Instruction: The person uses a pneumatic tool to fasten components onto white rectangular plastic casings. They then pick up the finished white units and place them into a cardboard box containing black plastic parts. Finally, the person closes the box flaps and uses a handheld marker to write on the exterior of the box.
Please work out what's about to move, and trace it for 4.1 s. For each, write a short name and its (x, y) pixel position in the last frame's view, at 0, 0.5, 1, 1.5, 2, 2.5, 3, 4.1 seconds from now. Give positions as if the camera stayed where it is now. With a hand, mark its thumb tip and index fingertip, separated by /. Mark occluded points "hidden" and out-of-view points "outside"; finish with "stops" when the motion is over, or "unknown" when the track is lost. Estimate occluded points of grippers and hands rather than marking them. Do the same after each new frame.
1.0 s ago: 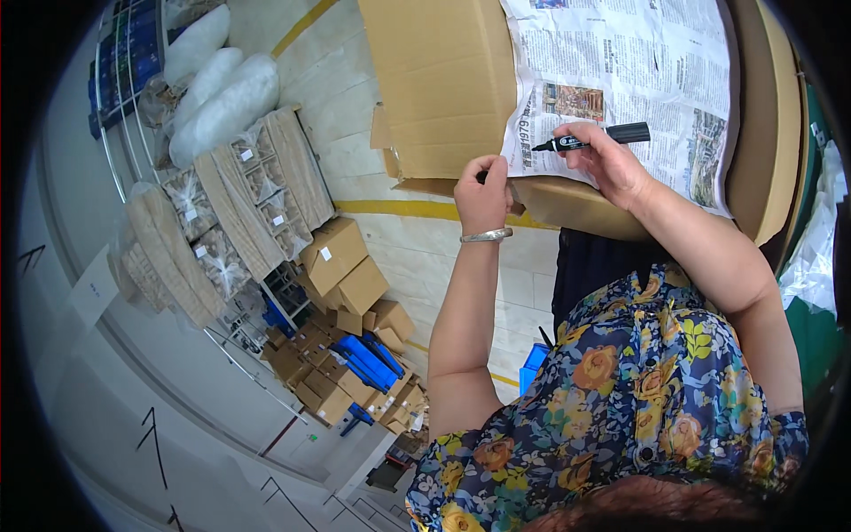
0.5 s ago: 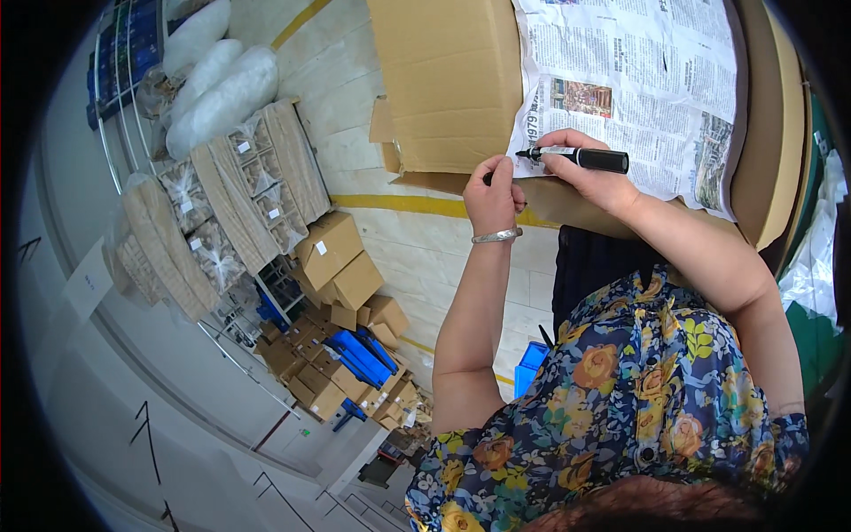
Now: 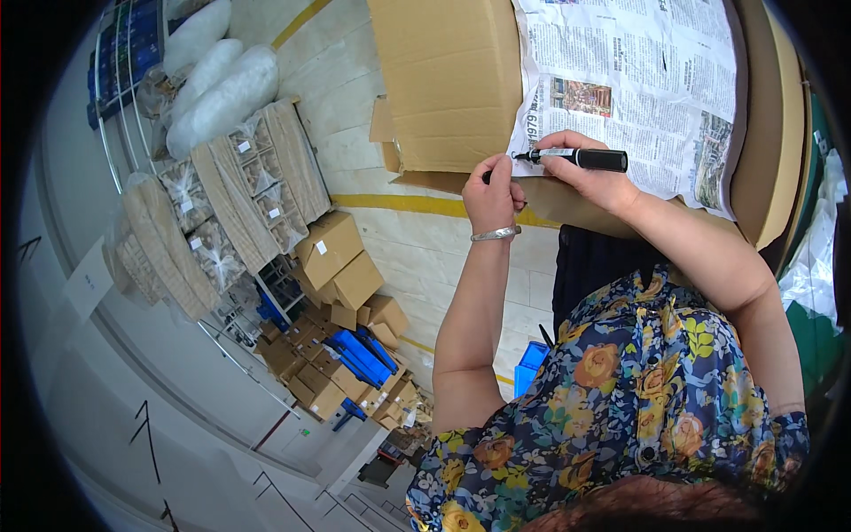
black marker pen: (576, 157) (575, 158) (617, 164) (692, 207) (715, 231) (797, 244) hidden hidden
small black marker cap: (487, 177) (487, 177) (466, 201) (608, 189) (656, 198) (765, 216) hidden hidden
left hand: (504, 157)/(508, 156) (505, 157)/(508, 158) (491, 180)/(483, 172) (615, 192)/(605, 122) (659, 218)/(674, 140) (762, 248)/(784, 195) unknown
right hand: (546, 163)/(539, 152) (547, 164)/(540, 156) (589, 162)/(579, 159) (670, 203)/(662, 192) (697, 232)/(696, 216) (786, 224)/(776, 221) (798, 229)/(784, 213) (684, 287)/(683, 284)

